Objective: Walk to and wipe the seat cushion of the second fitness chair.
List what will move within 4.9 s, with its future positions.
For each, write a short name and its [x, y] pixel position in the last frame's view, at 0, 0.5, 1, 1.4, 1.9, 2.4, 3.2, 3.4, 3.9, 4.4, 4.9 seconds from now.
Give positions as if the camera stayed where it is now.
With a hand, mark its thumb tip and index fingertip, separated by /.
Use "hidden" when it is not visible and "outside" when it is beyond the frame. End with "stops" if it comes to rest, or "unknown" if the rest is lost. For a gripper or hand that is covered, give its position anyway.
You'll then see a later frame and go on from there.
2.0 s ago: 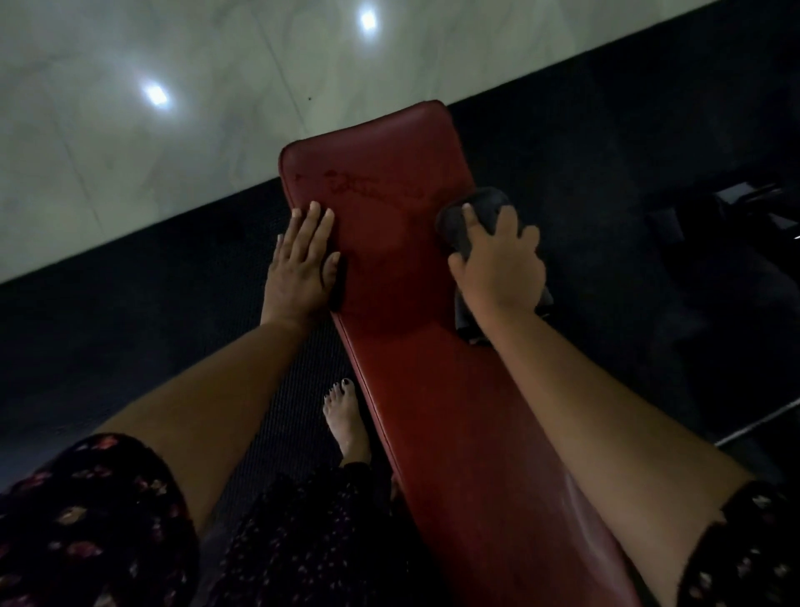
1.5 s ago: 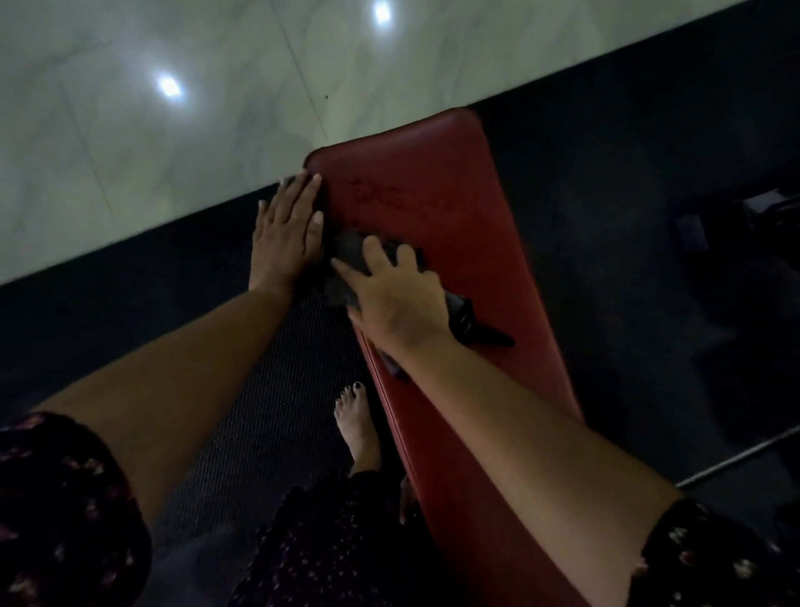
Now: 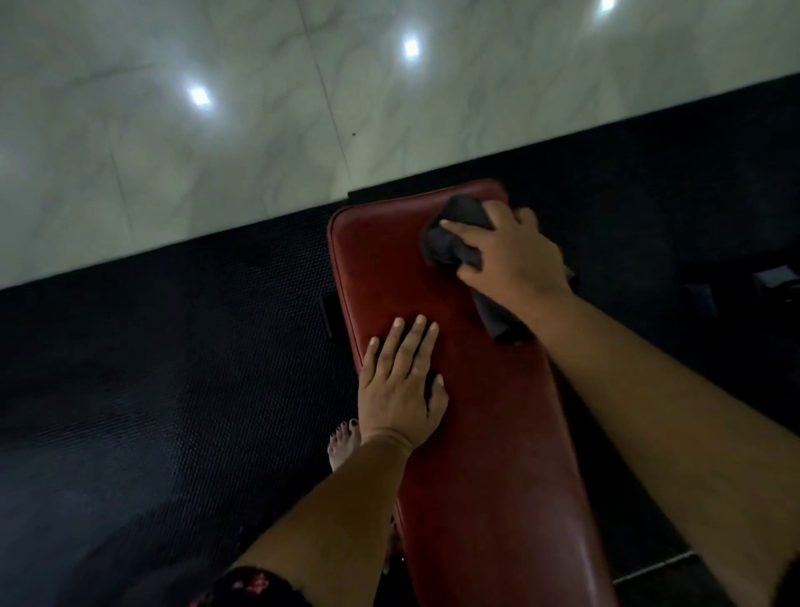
dark gray cleaning cloth: [478, 257] [403, 234] [380, 218] [493, 206] [334, 249] [323, 231] [415, 203] [427, 198] [453, 194] [481, 194] [504, 206]
left hand: [434, 371]/[425, 321] [435, 373]/[426, 323] [437, 374]/[426, 323] [435, 373]/[427, 322] [436, 378]/[426, 342] [436, 377]/[426, 323] stops
right hand: [467, 262]/[455, 216] [373, 225]/[370, 190] [358, 204]/[368, 177] [458, 179]/[471, 148] [328, 311]/[296, 277] [316, 241]/[305, 225] [384, 201]/[387, 185] [397, 197]/[402, 186] [431, 190]/[428, 168] [463, 191]/[457, 166] [493, 200]/[507, 171]

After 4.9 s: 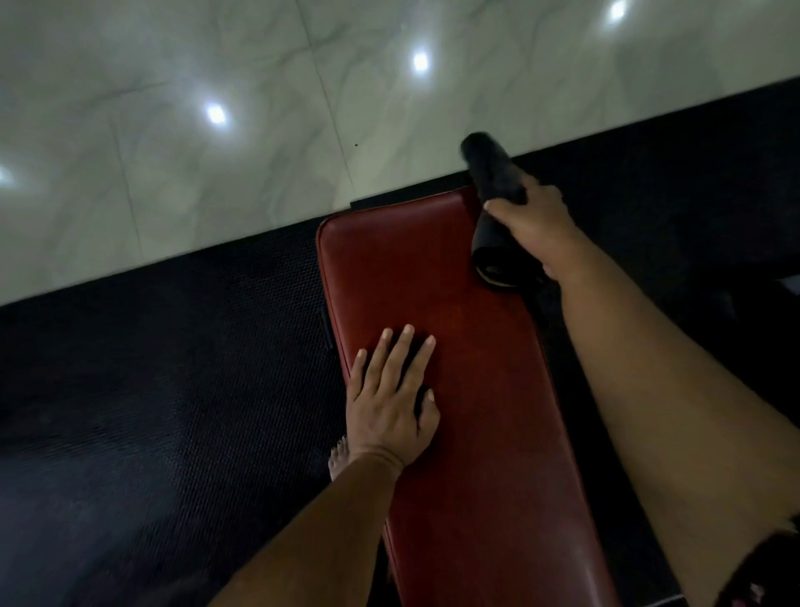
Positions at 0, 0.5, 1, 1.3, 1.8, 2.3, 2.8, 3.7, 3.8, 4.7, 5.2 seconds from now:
dark gray cleaning cloth: [498, 210] [519, 269] [539, 333] [549, 370] [574, 453] [588, 511] [598, 527] [615, 589] [606, 581] outside outside
left hand: [424, 384]/[422, 334] [424, 385]/[421, 333] [423, 382]/[421, 331] [423, 383]/[421, 332] [423, 384]/[417, 330] [424, 385]/[420, 331] [423, 382]/[420, 329] [424, 384]/[416, 326] [423, 383]/[419, 327] [433, 387]/[428, 334] outside
right hand: [485, 205]/[500, 174] [511, 257]/[520, 237] [534, 314]/[535, 304] [544, 360]/[546, 343] [566, 429]/[567, 423] [577, 472]/[580, 477] [588, 498]/[589, 497] [605, 549]/[601, 555] [600, 549]/[600, 553] outside/[623, 598] outside

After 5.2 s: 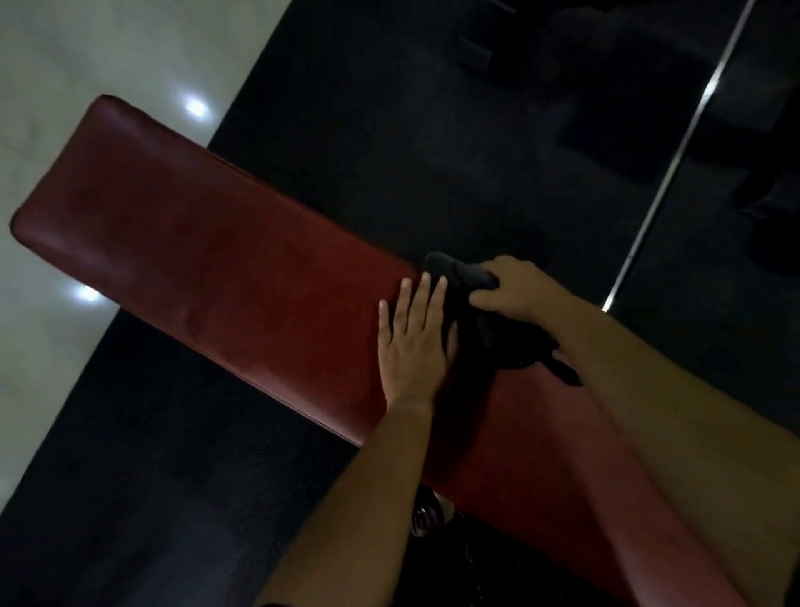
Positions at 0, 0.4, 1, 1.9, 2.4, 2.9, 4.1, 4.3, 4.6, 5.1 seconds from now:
dark gray cleaning cloth: [488, 310] [541, 331] [596, 386] [588, 364] [607, 375] [616, 370] [733, 450] [758, 462] [777, 473] [793, 495]
left hand: [450, 321]/[439, 279] [450, 326]/[440, 285] [461, 327]/[454, 284] [515, 369]/[507, 319] [520, 375]/[512, 321] [514, 364]/[512, 318] [675, 504]/[675, 451] stops
right hand: [468, 295]/[470, 275] [516, 318]/[522, 303] [582, 372]/[600, 349] [584, 346]/[581, 327] [593, 367]/[591, 361] [600, 356]/[599, 360] [732, 449]/[734, 423] [755, 459]/[762, 425] [775, 467]/[777, 434] outside/[799, 474]

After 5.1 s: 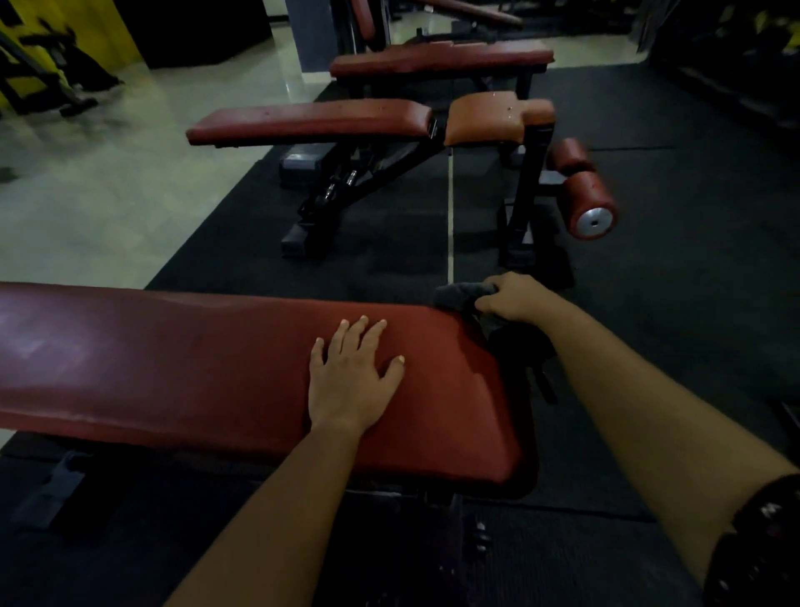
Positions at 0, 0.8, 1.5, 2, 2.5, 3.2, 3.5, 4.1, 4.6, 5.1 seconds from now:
dark gray cleaning cloth: [494, 319] [519, 340] [533, 384] [537, 424] [549, 469] [546, 485] [541, 494] [511, 484] [449, 490] [401, 481]
left hand: [398, 353]/[378, 315] [398, 353]/[378, 313] [399, 356]/[378, 314] [399, 359]/[379, 319] [399, 357]/[379, 319] [399, 358]/[380, 320] [399, 358]/[379, 319] [400, 359]/[379, 320] [399, 359]/[380, 321] [306, 360]/[298, 322]
right hand: [483, 305]/[485, 303] [523, 326]/[527, 316] [530, 368]/[538, 337] [532, 416]/[539, 375] [540, 461]/[536, 431] [520, 480]/[542, 425] [510, 499]/[541, 434] [487, 518]/[452, 471] [416, 509]/[394, 477] [374, 518]/[340, 472]

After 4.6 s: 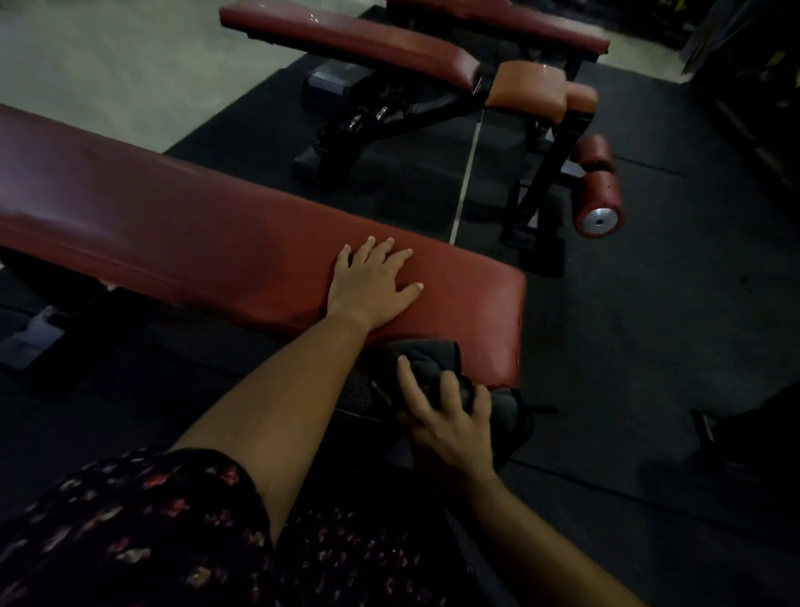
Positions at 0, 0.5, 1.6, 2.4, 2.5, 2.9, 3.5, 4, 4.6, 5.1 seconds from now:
dark gray cleaning cloth: [444, 390] [406, 374] [374, 361] [288, 338] [241, 319] [236, 320] [159, 291] [147, 289] [149, 296] [80, 266]
left hand: [418, 281]/[406, 245] [334, 260]/[331, 225] [234, 245]/[233, 210] [185, 222]/[197, 201] [156, 206]/[159, 180] [129, 203]/[130, 174] [119, 206]/[128, 175] [121, 212]/[131, 182] outside outside
right hand: [413, 399]/[397, 372] [377, 398]/[353, 356] [358, 402]/[322, 355] [272, 358]/[242, 340] [234, 349]/[204, 328] [229, 348]/[206, 334] [158, 325]/[131, 295] [140, 322]/[112, 289] [136, 331]/[113, 301] [69, 297]/[48, 269]

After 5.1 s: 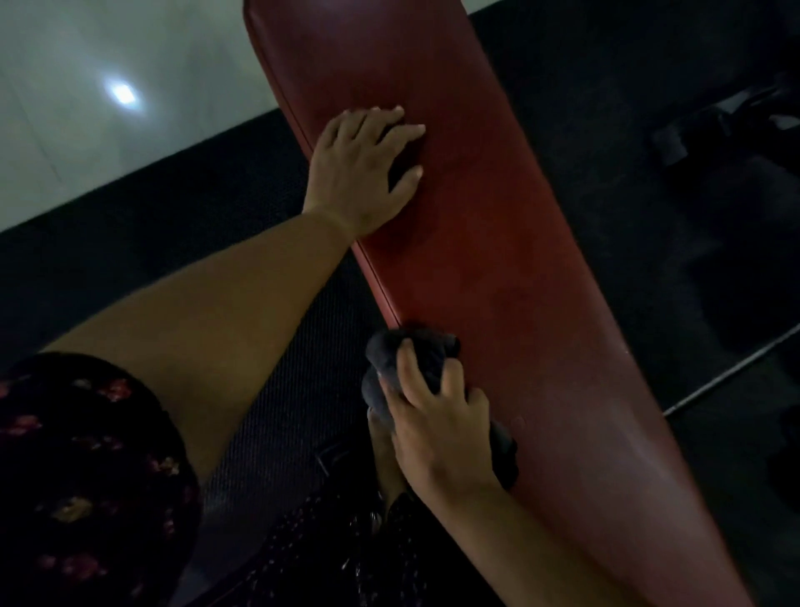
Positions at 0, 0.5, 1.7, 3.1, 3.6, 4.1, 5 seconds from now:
dark gray cleaning cloth: [428, 394] [377, 294] [362, 266] [391, 490] hidden hidden hidden
left hand: [411, 163]/[407, 133] [398, 55]/outside [391, 60]/[398, 11] outside unknown
right hand: [404, 434]/[403, 378] [358, 336]/[356, 284] [327, 309]/[331, 255] [329, 484]/[315, 392] unknown

